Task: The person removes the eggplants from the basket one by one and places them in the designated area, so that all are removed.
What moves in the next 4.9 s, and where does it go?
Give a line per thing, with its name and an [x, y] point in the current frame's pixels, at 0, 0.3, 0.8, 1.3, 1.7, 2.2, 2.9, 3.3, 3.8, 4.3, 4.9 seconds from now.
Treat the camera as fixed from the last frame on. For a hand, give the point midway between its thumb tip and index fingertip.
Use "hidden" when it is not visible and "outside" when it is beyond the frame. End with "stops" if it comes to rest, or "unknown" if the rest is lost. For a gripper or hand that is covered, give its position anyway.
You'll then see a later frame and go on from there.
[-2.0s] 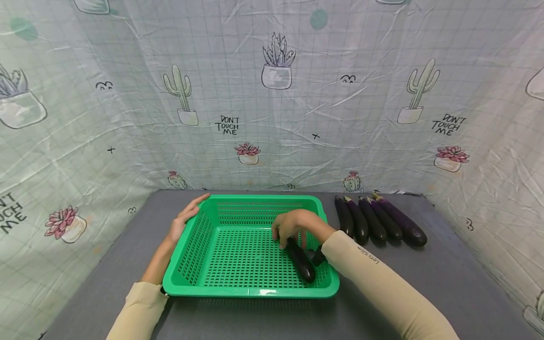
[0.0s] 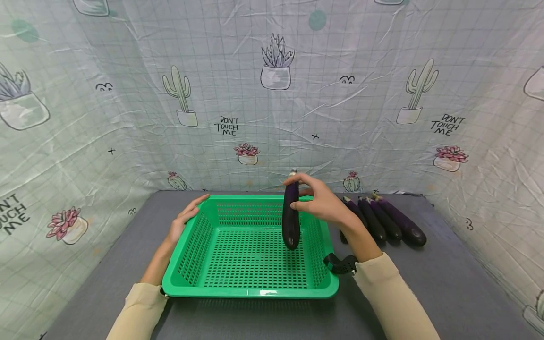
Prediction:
dark purple eggplant: [292, 213] [301, 208] [320, 202] [341, 198] [353, 195] [379, 191] [410, 193] [424, 196] [434, 205] [425, 214] [414, 220]
right hand: [285, 196] [296, 192] [317, 187] [338, 188] [352, 187] [376, 180] [404, 185] [416, 188] [426, 202] [422, 213] [416, 217]

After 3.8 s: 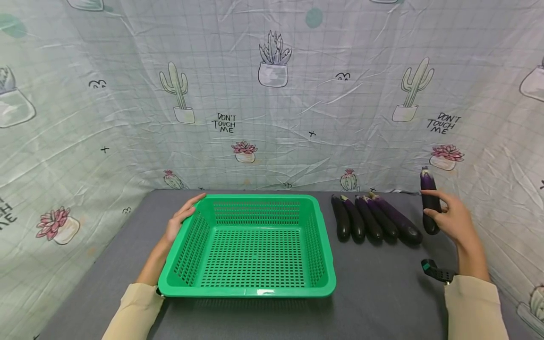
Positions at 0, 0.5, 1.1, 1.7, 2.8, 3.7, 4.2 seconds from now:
dark purple eggplant: [430, 202] [421, 211] [410, 218] stops
right hand: [422, 200] [418, 210] [412, 215] [414, 215] [414, 215] [420, 205] [412, 192]

